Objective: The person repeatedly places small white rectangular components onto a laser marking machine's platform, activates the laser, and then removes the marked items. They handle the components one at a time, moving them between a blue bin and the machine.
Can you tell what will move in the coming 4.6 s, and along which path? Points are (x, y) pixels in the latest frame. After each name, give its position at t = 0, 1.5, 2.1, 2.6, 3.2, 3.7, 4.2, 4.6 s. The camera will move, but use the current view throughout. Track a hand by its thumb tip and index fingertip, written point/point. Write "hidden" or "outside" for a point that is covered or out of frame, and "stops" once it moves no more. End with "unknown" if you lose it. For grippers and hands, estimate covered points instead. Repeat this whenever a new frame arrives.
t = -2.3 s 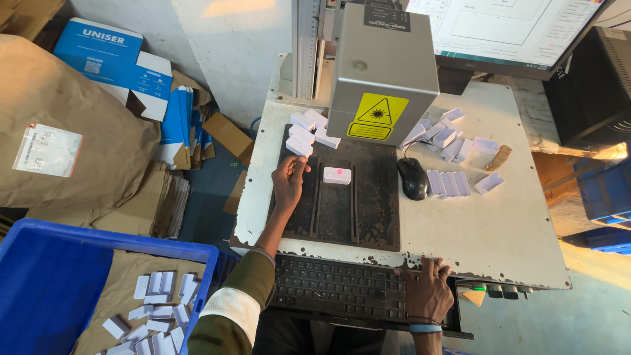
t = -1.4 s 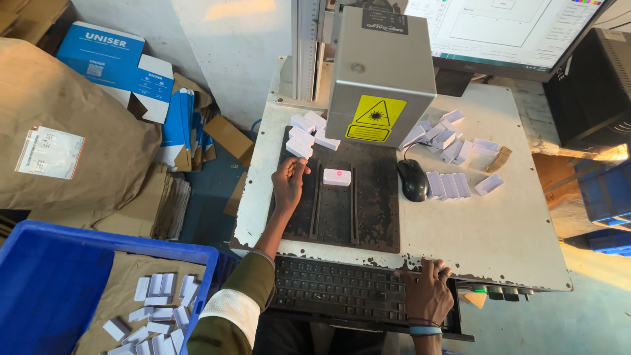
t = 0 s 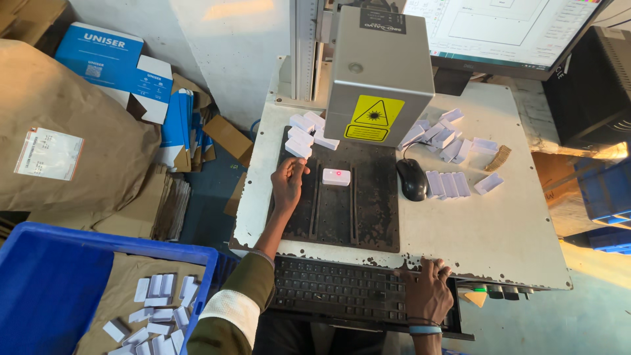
small white rectangular plastic casing: (336, 177) (336, 177) (337, 172) (345, 153) stops
small white rectangular plastic casing: (435, 184) (435, 184) (435, 184) (435, 184) (436, 186) (437, 194) (399, 189) (337, 178)
left hand: (304, 157)/(308, 159) (321, 168)/(315, 157) (340, 185)/(331, 179) (322, 167)/(318, 165) (312, 169)/(321, 159) (313, 175)/(324, 156) (314, 176)/(323, 160) (318, 171)/(321, 162)
right hand: (400, 271)/(424, 262) (400, 271)/(424, 264) (401, 271)/(424, 264) (408, 271)/(425, 263) (432, 198)/(428, 172) (432, 206)/(435, 192) (399, 201)/(407, 180) (348, 186)/(349, 169)

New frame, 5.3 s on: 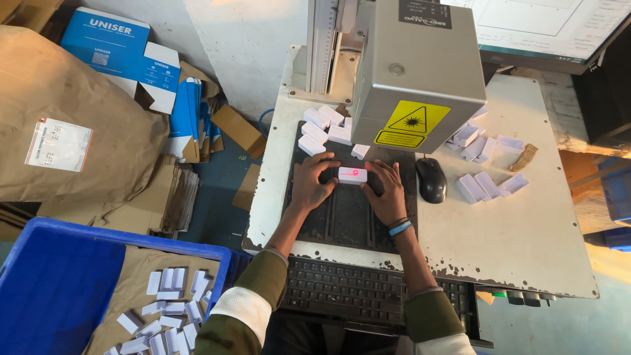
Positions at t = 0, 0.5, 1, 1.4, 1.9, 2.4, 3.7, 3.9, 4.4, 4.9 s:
left hand: (336, 182)/(338, 167) (337, 184)/(338, 168) (337, 185)/(338, 167) (338, 185)/(339, 168) (319, 171)/(325, 156) (321, 171)/(328, 157) (339, 187)/(339, 168) stops

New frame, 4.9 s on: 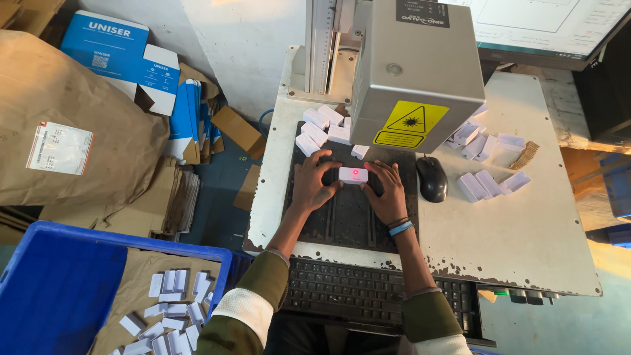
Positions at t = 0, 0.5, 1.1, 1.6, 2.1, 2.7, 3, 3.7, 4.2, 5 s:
left hand: (341, 187)/(339, 169) (341, 187)/(339, 169) (341, 184)/(337, 163) (314, 152)/(316, 149) (310, 153)/(317, 152) (307, 159)/(316, 163) (305, 162)/(315, 164) (321, 153)/(312, 157) (317, 154)/(306, 170) (317, 156)/(305, 171)
right hand: (362, 185)/(367, 164) (362, 186)/(367, 164) (369, 191)/(376, 170) (390, 305)/(404, 297) (412, 282)/(425, 276) (415, 268)/(434, 256) stops

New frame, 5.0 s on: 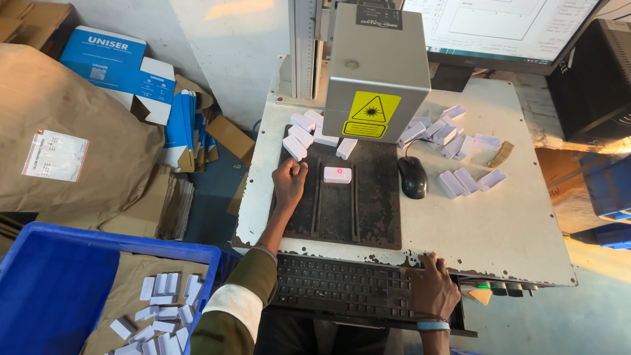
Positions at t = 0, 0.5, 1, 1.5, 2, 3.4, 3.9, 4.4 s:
left hand: (306, 160)/(295, 175) (307, 160)/(295, 174) (307, 161)/(296, 175) (308, 161)/(296, 175) (309, 159)/(297, 173) (306, 161)/(302, 157) (322, 187)/(321, 152) (326, 189)/(323, 151)

